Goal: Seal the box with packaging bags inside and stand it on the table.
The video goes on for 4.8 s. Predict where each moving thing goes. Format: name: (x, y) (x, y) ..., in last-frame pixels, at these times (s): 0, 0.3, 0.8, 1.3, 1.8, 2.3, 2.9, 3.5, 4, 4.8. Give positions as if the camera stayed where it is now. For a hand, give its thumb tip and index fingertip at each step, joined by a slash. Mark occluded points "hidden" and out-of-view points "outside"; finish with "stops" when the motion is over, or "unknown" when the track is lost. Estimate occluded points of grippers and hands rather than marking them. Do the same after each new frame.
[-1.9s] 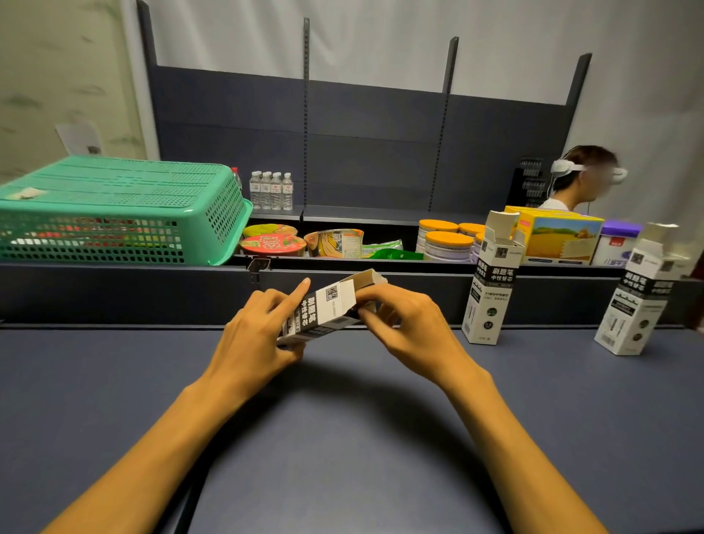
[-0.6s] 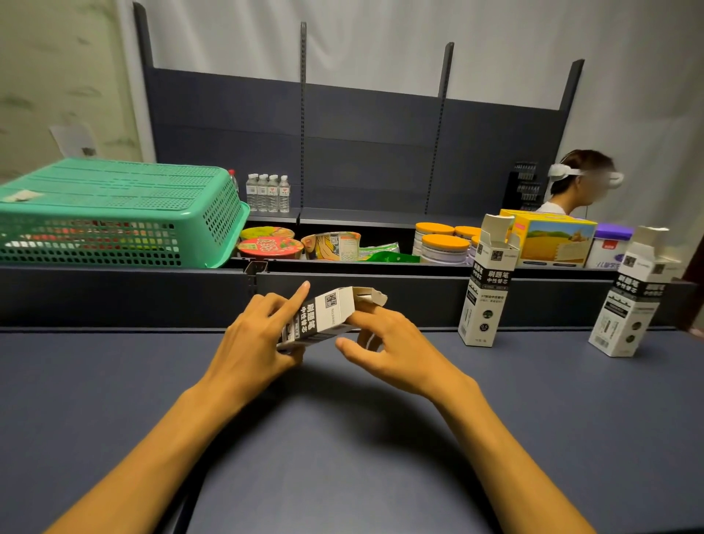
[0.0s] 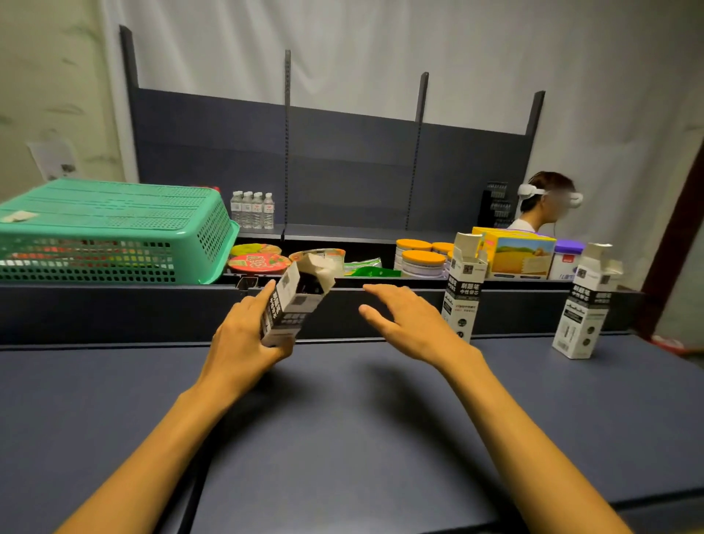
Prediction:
white and black pen refill box: (293, 302) (298, 308) (340, 309) (340, 309) (346, 310) stops
left hand: (292, 340)/(278, 280) (315, 331)/(297, 275) (361, 324)/(341, 281) (346, 289)/(326, 267) (344, 247)/(351, 254) (341, 250)/(346, 245) (342, 251)/(345, 246) (347, 251)/(355, 250) (349, 248)/(359, 253) (349, 259)/(345, 252)
right hand: (363, 306)/(365, 281) (370, 300)/(378, 276) (398, 304)/(404, 285) (380, 272)/(380, 264) (368, 250)/(357, 257) (372, 251)/(371, 244) (364, 257)/(363, 240) (369, 253)/(358, 252) (365, 255)/(359, 253) (370, 258)/(372, 254)

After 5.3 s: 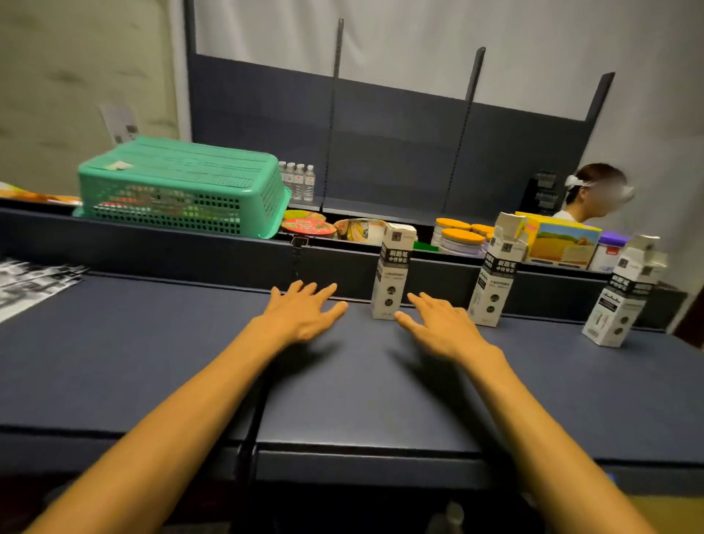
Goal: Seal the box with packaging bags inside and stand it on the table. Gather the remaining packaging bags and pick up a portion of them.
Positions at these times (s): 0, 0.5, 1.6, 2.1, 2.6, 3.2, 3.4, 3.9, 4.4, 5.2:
stack of pen refill packaging bags: (39, 286) (39, 286) (102, 308) (83, 306) (66, 305) (103, 305) (159, 327) (385, 413) (436, 358) (464, 342)
left hand: (344, 304)/(335, 281) (136, 347)/(128, 314) outside outside outside outside (54, 356)/(75, 329) (363, 483)/(364, 435) (450, 389)/(438, 359) (494, 365)/(472, 340)
right hand: (397, 312)/(410, 291) (232, 335)/(252, 301) (55, 282)/(98, 259) (66, 272)/(107, 251) (56, 285)/(102, 266) (72, 329)/(131, 294) (154, 380)/(218, 341) outside (561, 416)/(577, 384) (559, 308)/(557, 290)

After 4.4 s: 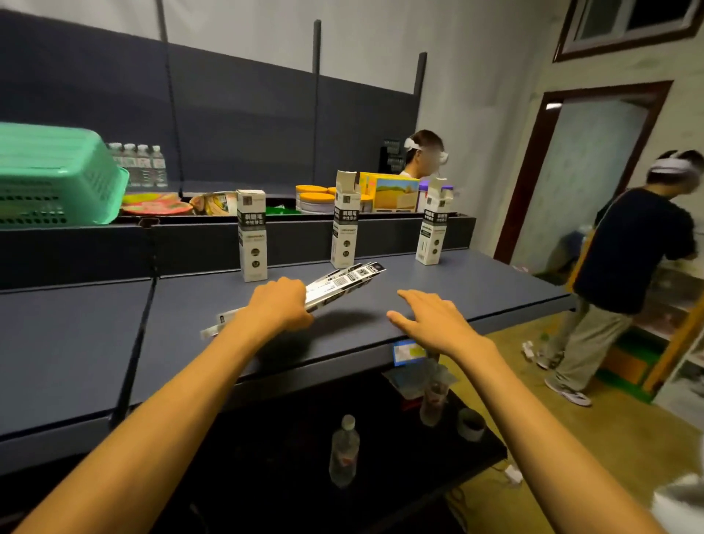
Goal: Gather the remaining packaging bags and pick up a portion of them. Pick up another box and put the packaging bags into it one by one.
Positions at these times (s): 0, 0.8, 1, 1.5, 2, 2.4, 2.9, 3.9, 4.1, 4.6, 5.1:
white and black pen refill box: (345, 227) (345, 227) (345, 227) (345, 227) (336, 213) (320, 213) (319, 220) (315, 222) (319, 225) (323, 228) (326, 230)
stack of pen refill packaging bags: (303, 298) (350, 273) (353, 279) (350, 285) stops
few pen refill packaging bags: hidden hidden hidden hidden hidden hidden (347, 292) (386, 203) (383, 199) (375, 210) (368, 215)
left hand: (311, 314)/(299, 295) (349, 293)/(331, 279) (359, 294)/(332, 274) (356, 240)/(323, 218) (349, 222)/(328, 196) (326, 237)/(312, 201) (323, 243)/(308, 204) (316, 245)/(304, 205) (318, 248)/(309, 208) (320, 252)/(313, 212) (322, 253)/(316, 215)
right hand: (387, 310)/(399, 287) (390, 240)/(390, 228) (383, 235)/(382, 223) (372, 234)/(373, 222) (369, 236)/(369, 225) (361, 264)/(354, 261) (359, 272)/(358, 269) (413, 204)/(403, 205) (410, 200)/(405, 197) (397, 210)/(392, 202) (385, 212)/(378, 205)

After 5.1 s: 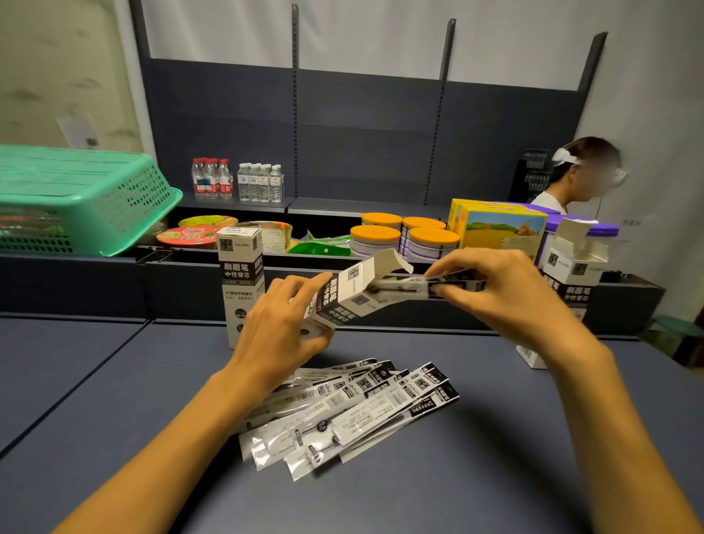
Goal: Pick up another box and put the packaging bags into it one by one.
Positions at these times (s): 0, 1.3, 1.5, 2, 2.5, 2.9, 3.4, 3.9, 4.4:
few pen refill packaging bags: hidden (373, 412) (373, 413) (367, 404) (360, 384) (362, 386) (360, 393) (409, 304) (403, 276)
right hand: (436, 286)/(424, 272) (394, 354)/(390, 341) (391, 398)/(384, 376) (393, 390)/(388, 383) (398, 369)/(396, 367) (396, 378)/(383, 364) (390, 390)/(382, 376) (432, 310)/(425, 292) (439, 276)/(434, 262)

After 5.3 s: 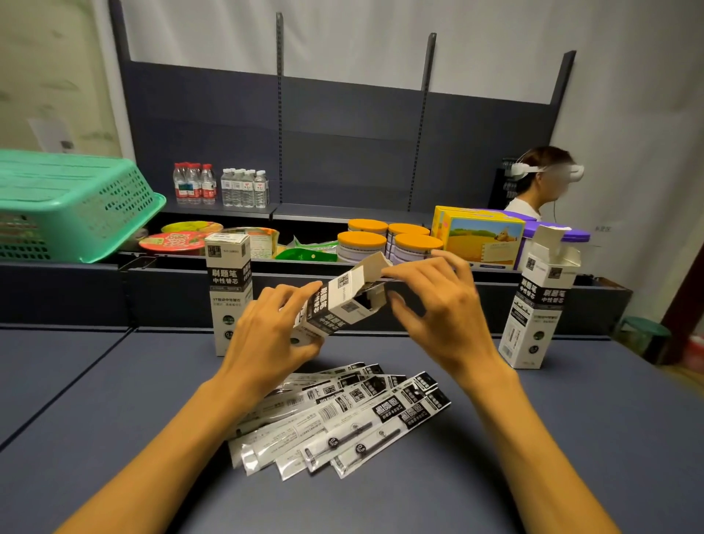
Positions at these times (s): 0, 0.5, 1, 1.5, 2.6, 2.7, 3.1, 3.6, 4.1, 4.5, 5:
white and black pen refill box: (338, 302) (342, 303) (326, 294) (322, 294) (325, 296) (325, 296) (325, 296) (322, 295) (321, 295) (319, 297) (327, 302)
few pen refill packaging bags: hidden hidden (312, 423) (304, 426) (311, 422) (314, 417) (316, 415) (345, 362) (420, 281) (411, 293) (412, 281)
left hand: (319, 342)/(315, 282) (322, 345)/(320, 284) (313, 335)/(304, 274) (312, 333)/(301, 273) (313, 335)/(304, 274) (313, 335)/(304, 274) (313, 335)/(304, 274) (310, 336)/(302, 274) (312, 333)/(302, 274) (311, 334)/(301, 275) (312, 340)/(308, 280)
right hand: (391, 290)/(387, 271) (388, 299)/(377, 286) (367, 337)/(363, 329) (338, 405)/(336, 383) (345, 403)/(344, 392) (348, 401)/(349, 389) (354, 402)/(347, 393) (382, 357)/(377, 353) (456, 295)/(455, 285) (446, 294)/(445, 288) (447, 276)/(444, 265)

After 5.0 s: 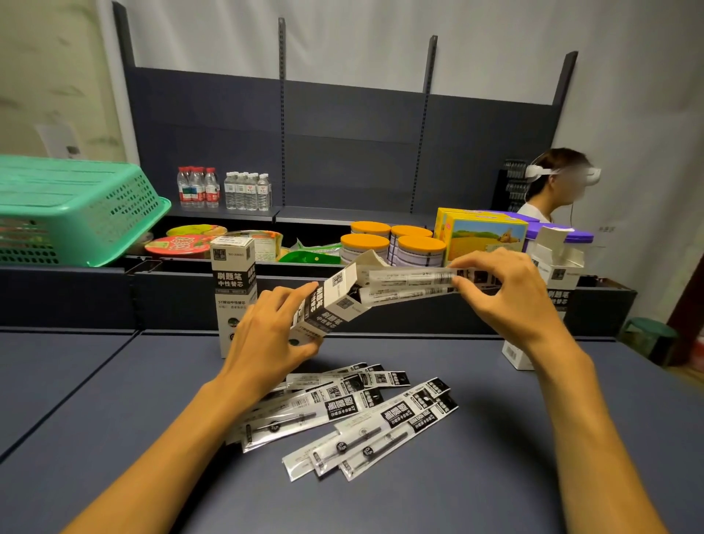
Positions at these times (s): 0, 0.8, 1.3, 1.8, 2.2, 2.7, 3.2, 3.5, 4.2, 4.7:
white and black pen refill box: (331, 304) (337, 305) (344, 308) (345, 310) (346, 311) (348, 312) (348, 313) (343, 306) (335, 301) (336, 301)
few pen refill packaging bags: (416, 283) (405, 286) (392, 291) (386, 293) (386, 292) (382, 299) hidden hidden hidden hidden
few pen refill packaging bags: (311, 416) (311, 416) (311, 416) (311, 416) (311, 416) (311, 416) (311, 416) (311, 416) (316, 413) (336, 403)
left hand: (317, 342)/(312, 283) (319, 344)/(316, 284) (324, 347)/(324, 288) (325, 348)/(325, 288) (326, 349)/(327, 289) (328, 350)/(329, 290) (327, 353)/(331, 291) (324, 347)/(323, 286) (320, 342)/(314, 279) (321, 341)/(314, 280)
right hand: (451, 277)/(447, 267) (437, 280)/(431, 272) (421, 291)/(411, 277) (411, 292)/(407, 277) (399, 299)/(392, 280) (389, 306)/(385, 291) (381, 317)/(373, 301) (403, 296)/(398, 282) (339, 403)/(333, 381) (365, 393)/(353, 384)

